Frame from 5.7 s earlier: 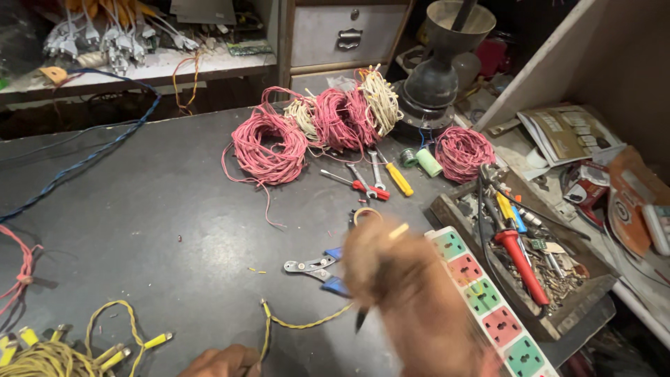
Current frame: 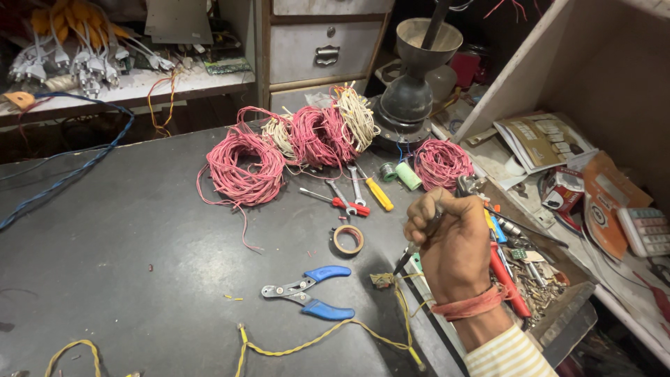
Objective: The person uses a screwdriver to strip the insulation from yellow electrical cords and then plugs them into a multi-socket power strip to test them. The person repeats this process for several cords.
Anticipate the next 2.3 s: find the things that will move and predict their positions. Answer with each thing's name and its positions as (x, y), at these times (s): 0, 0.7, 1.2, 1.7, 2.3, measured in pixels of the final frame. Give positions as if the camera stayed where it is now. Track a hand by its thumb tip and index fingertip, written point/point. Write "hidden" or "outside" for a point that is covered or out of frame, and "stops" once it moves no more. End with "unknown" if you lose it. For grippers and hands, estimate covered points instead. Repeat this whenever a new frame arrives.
tester screwdriver with clear handle and black shaft: (417, 241) (420, 239) (425, 254) (430, 256) (419, 257)
right hand: (450, 194)/(434, 216) (456, 195)/(440, 216) (463, 210)/(444, 231) (472, 209)/(450, 228) (458, 211)/(436, 232)

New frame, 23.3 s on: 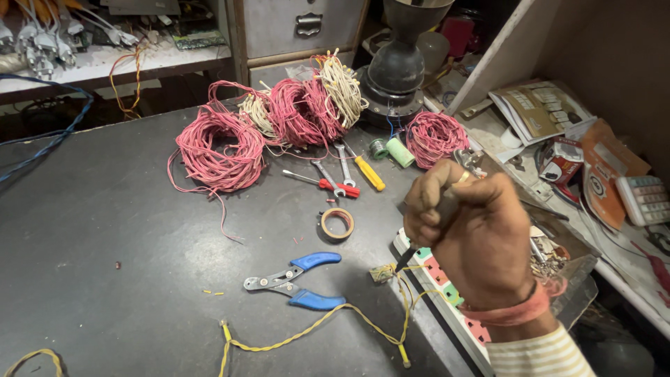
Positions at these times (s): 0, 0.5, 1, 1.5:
tester screwdriver with clear handle and black shaft: (427, 231) (397, 253) (343, 270) (375, 264)
right hand: (470, 181)/(440, 206) (442, 201)/(414, 232) (411, 234)/(385, 242) (351, 255)/(361, 250)

